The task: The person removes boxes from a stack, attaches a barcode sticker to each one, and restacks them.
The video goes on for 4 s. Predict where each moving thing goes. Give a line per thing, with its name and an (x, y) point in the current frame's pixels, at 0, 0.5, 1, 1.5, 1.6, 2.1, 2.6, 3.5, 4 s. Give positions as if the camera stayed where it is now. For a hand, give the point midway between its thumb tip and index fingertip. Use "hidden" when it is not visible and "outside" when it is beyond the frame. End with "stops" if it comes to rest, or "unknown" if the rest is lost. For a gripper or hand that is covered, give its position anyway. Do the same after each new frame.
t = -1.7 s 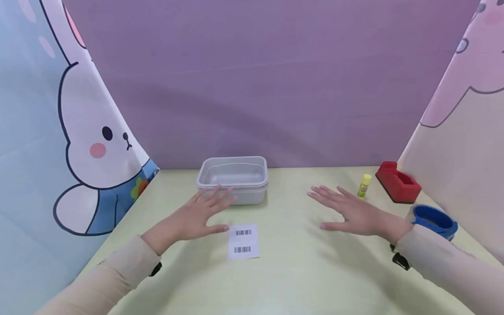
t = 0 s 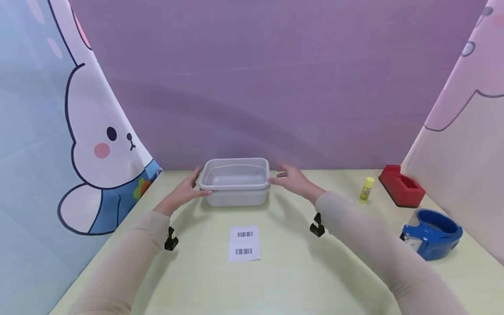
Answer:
white plastic box: (235, 175) (235, 175) (235, 176) (235, 176) (235, 176) (236, 175) (236, 171) (265, 160) hidden
right hand: (272, 170) (266, 175) (264, 177) (265, 178) (265, 178) (265, 177) (269, 171) (301, 159) unknown

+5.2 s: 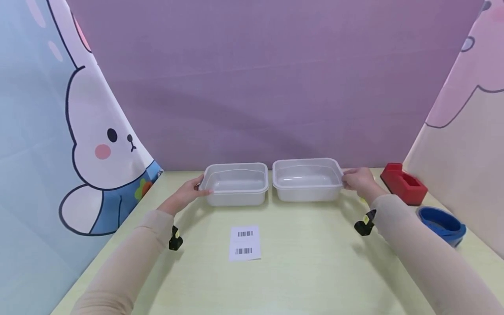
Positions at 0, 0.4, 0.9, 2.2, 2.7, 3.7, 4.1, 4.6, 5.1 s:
barcode sticker: (244, 251) (244, 251) (244, 251) (244, 251) (246, 251) (260, 247) (262, 246) (262, 246) (266, 244)
barcode sticker: (246, 234) (246, 234) (246, 234) (246, 234) (251, 234) (253, 230) (255, 230) (256, 230) (248, 234)
white sticker backing sheet: (245, 243) (245, 243) (245, 243) (245, 243) (248, 243) (258, 240) stops
left hand: (207, 182) (206, 182) (201, 181) (234, 220) (244, 245) (255, 244) (256, 244) (256, 244) (255, 222)
right hand: (342, 177) (343, 181) (343, 171) (299, 182) (282, 200) (268, 233) (269, 234) (266, 233) (267, 225)

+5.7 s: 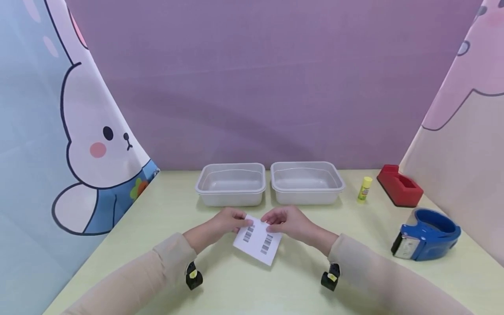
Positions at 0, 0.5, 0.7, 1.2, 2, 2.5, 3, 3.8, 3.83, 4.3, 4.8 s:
barcode sticker: (267, 244) (268, 245) (269, 244) (270, 237) (267, 228) (262, 219) (251, 212) (232, 206) (232, 206) (229, 204) (229, 202)
barcode sticker: (248, 234) (248, 238) (249, 239) (248, 242) (246, 257) stops
white sticker backing sheet: (257, 240) (258, 243) (258, 243) (258, 243) (255, 260) stops
left hand: (251, 224) (250, 228) (249, 230) (249, 235) (246, 242) (253, 229) (241, 215) (222, 207) (221, 207) (219, 205) (219, 202)
right hand: (263, 226) (263, 228) (265, 226) (270, 220) (272, 213) (270, 208) (262, 208) (242, 207) (242, 207) (240, 203) (239, 200)

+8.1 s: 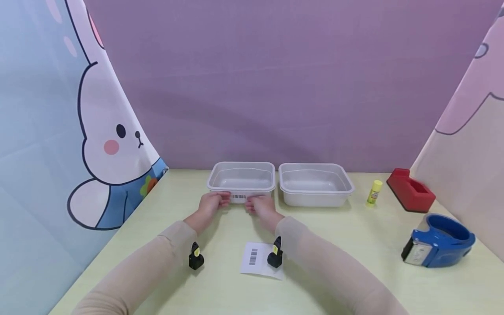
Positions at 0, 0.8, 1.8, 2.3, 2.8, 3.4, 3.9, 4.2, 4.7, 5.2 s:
white sticker backing sheet: (261, 260) (261, 260) (261, 260) (261, 260) (263, 260) (265, 259) (270, 258) (272, 257) (270, 254) (272, 260)
left hand: (224, 198) (223, 200) (225, 209) (241, 225) (257, 252) (258, 248) (262, 249) (264, 247) (264, 248) (264, 241)
right hand: (246, 200) (239, 204) (248, 208) (258, 217) (266, 236) (268, 246) (266, 247) (266, 245) stops

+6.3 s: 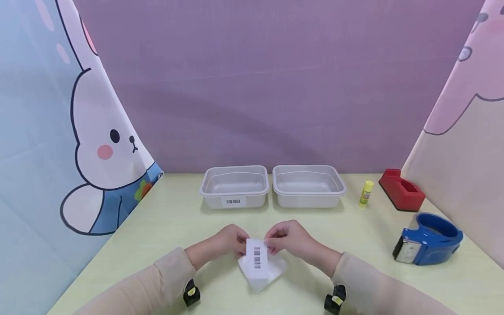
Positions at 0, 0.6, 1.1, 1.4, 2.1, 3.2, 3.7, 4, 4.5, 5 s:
barcode sticker: (257, 257) (270, 235) (287, 222) (295, 215) (313, 204) (310, 202) stops
white sticker backing sheet: (264, 270) (253, 267) (248, 274) stops
left hand: (250, 251) (242, 253) (274, 234) (281, 223) (300, 206) (298, 206) (296, 205) (300, 213) (301, 205) (301, 205)
right hand: (264, 242) (283, 231) (299, 224) (303, 222) (319, 211) (317, 208) stops

